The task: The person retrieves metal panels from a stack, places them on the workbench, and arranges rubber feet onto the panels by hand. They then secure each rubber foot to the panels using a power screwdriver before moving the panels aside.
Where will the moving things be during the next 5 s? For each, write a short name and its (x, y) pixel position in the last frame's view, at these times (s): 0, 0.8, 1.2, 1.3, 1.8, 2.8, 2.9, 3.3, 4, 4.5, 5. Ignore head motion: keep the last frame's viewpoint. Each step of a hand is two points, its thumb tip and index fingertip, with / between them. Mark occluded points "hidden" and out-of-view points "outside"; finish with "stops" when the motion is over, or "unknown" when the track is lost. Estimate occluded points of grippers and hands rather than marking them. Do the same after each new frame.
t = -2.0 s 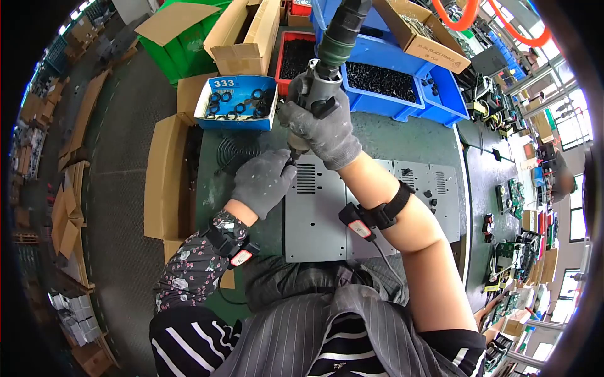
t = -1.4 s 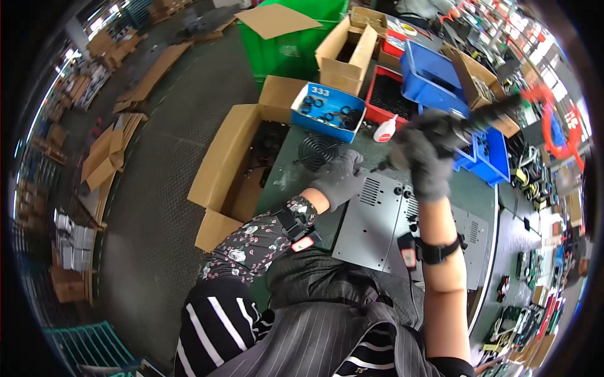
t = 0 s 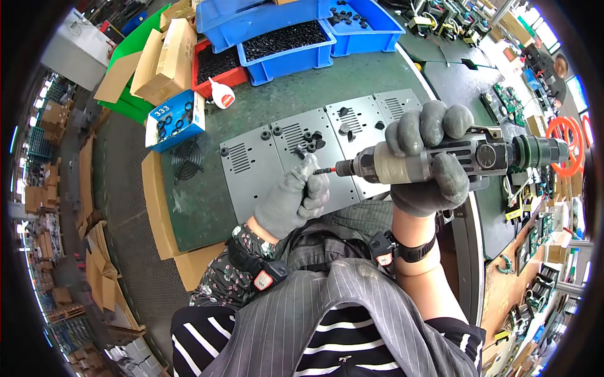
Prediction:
power screwdriver: (453, 157) (422, 75) (349, 37) (336, 37) (327, 38) (443, 96) (446, 110) (451, 139) (462, 154) (459, 119) (451, 90)
left hand: (305, 155)/(310, 187) (312, 122)/(315, 114) (321, 119)/(318, 113) (320, 119)/(317, 114) (321, 120)/(316, 117) (284, 129)/(299, 123) (289, 140)/(305, 136) (303, 150)/(319, 147) (321, 154)/(341, 148) (334, 115)/(336, 117) (337, 112)/(334, 107)
right hand: (446, 164)/(455, 126) (403, 67)/(408, 52) (313, 56)/(321, 37) (304, 59)/(311, 38) (298, 62)/(304, 45) (420, 95)/(429, 68) (429, 107)/(437, 78) (443, 140)/(455, 100) (449, 156)/(459, 116) (468, 109)/(464, 95) (444, 78)/(447, 67)

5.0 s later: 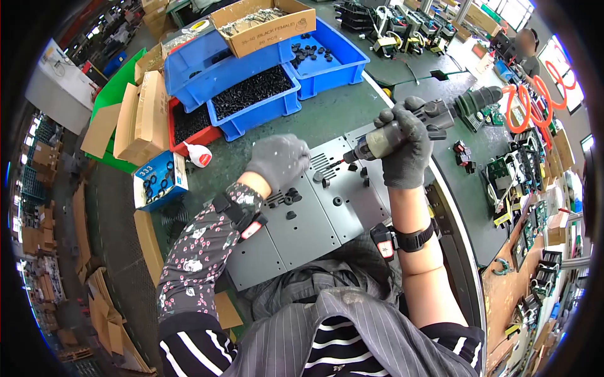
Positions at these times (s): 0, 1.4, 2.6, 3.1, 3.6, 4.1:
power screwdriver: (415, 125) (370, 98) (452, 206) (449, 182) (447, 149) (418, 94)
black rubber foot: (318, 176) (318, 176) (318, 176) (318, 176) (332, 157) (346, 138)
left hand: (308, 162)/(305, 156) (292, 148)/(292, 145) (316, 204)/(330, 202) (330, 222)/(340, 211) (318, 159)/(316, 150) (342, 144)/(342, 139)
right hand: (406, 115)/(410, 100) (323, 120)/(339, 97) (436, 209)/(448, 172) (434, 175)/(447, 149) (433, 142)/(439, 123) (397, 90)/(409, 81)

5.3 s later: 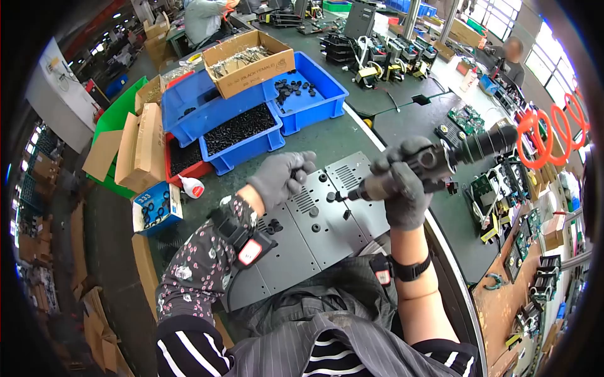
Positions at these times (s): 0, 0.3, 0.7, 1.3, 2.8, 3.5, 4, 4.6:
power screwdriver: (423, 168) (428, 201) (438, 222) (436, 199) (345, 108) (417, 127) (442, 209) (430, 228)
black rubber foot: (331, 197) (331, 197) (331, 197) (331, 197) (331, 169) stops
left hand: (304, 161)/(311, 159) (308, 208)/(317, 210) (311, 226)/(323, 222) (332, 217)/(338, 214) (333, 175)/(325, 170) (310, 152)/(308, 147) (308, 215)/(322, 213) (308, 228)/(323, 229)
right hand: (398, 166)/(408, 145) (418, 198)/(424, 172) (431, 222)/(441, 189) (445, 195)/(443, 175) (324, 122)/(329, 112) (378, 133)/(389, 116) (431, 210)/(439, 183) (421, 229)/(431, 195)

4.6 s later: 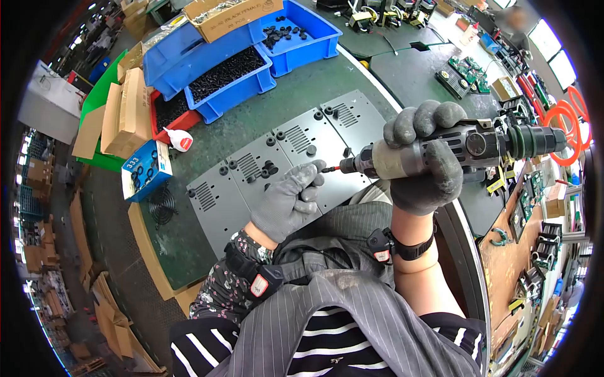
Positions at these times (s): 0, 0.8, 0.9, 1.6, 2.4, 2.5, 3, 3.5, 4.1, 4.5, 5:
power screwdriver: (448, 151) (463, 133) (466, 126) (453, 85) (383, 37) (382, 37) (444, 61) (474, 137) (461, 186) (473, 190) (482, 170)
black rubber foot: (335, 114) (335, 114) (335, 114) (348, 111) (361, 95) stops
black rubber foot: (346, 152) (346, 152) (346, 152) (346, 152) (346, 152) (346, 152) (346, 152) (346, 152) (346, 152) (346, 152) (370, 152)
left hand: (305, 165)/(321, 167) (335, 142)/(338, 143) (335, 125)/(332, 119) (345, 111)/(343, 108) (363, 98)/(355, 95) (362, 99)/(354, 95) (355, 86)/(354, 84) (324, 148)/(335, 146) (321, 177)/(343, 189) (339, 172)/(348, 185) (351, 167)/(350, 150)
right hand: (439, 151)/(446, 114) (464, 127)/(465, 108) (464, 119)/(467, 104) (442, 75)/(446, 65) (362, 43)/(368, 32) (360, 43)/(366, 32) (415, 54)/(428, 45) (466, 138)/(468, 114) (454, 193)/(467, 146) (465, 190)/(478, 159) (487, 165)/(489, 144)

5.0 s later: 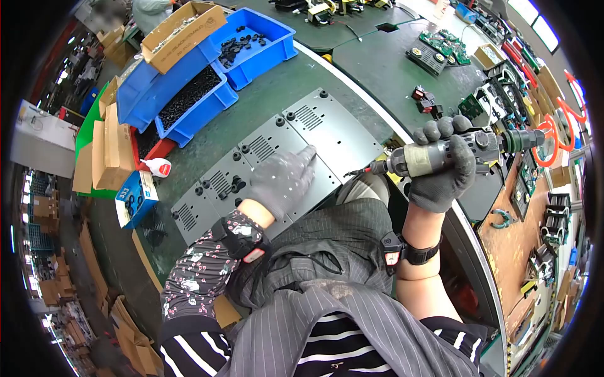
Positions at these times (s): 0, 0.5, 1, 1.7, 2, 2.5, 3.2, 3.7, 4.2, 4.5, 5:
power screwdriver: (455, 153) (471, 132) (447, 96) (434, 87) (471, 135) (400, 150) (350, 157) (353, 166) (355, 175) (422, 143) (430, 138)
black rubber foot: (335, 151) (359, 148) (383, 145) (378, 146) (376, 146) hidden hidden hidden hidden hidden hidden
left hand: (312, 170)/(311, 152) (329, 156)/(327, 147) (381, 153)/(379, 145) (378, 150)/(376, 143) (348, 126)/(351, 123) (275, 170)/(291, 167) (261, 185)/(270, 184) (271, 177)/(287, 184) (272, 183)/(291, 190) (293, 188)/(302, 190) (278, 180)/(277, 172)
right hand: (459, 145)/(460, 119) (463, 126)/(465, 104) (424, 95)/(429, 78) (404, 97)/(408, 74) (445, 136)/(455, 111) (381, 155)/(390, 121) (343, 158)/(350, 117) (344, 178)/(353, 134) (351, 169)/(364, 133) (423, 131)/(424, 98) (420, 134)/(419, 101)

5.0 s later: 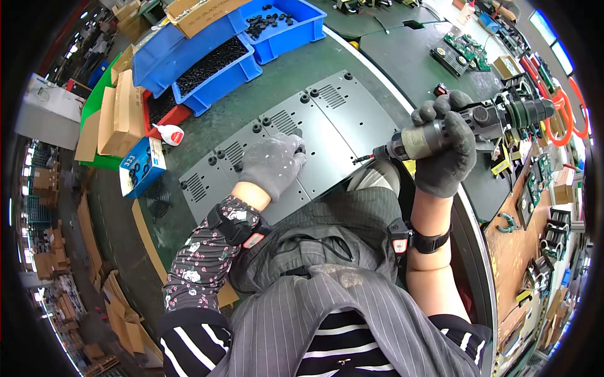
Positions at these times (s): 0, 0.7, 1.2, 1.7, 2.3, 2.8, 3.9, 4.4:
power screwdriver: (462, 127) (428, 101) (402, 91) (449, 101) (406, 134) (442, 132) (431, 116) (388, 100)
black rubber foot: (302, 149) (361, 156) (364, 151) (364, 155) hidden hidden hidden hidden
black rubber foot: (297, 134) (297, 134) (297, 134) (297, 134) (297, 134) hidden (359, 158) (357, 160)
left hand: (300, 156)/(298, 148) (366, 160)/(364, 151) (370, 159)/(363, 152) (303, 130)/(316, 127) (296, 149)/(321, 167) (307, 152)/(305, 147) (354, 168)/(354, 158) (355, 165)/(351, 158)
right hand: (455, 121)/(453, 92) (399, 101)/(409, 85) (367, 106)/(372, 93) (426, 99)/(427, 68) (390, 138)/(398, 84) (438, 125)/(439, 90) (404, 114)/(413, 88) (354, 118)/(359, 94)

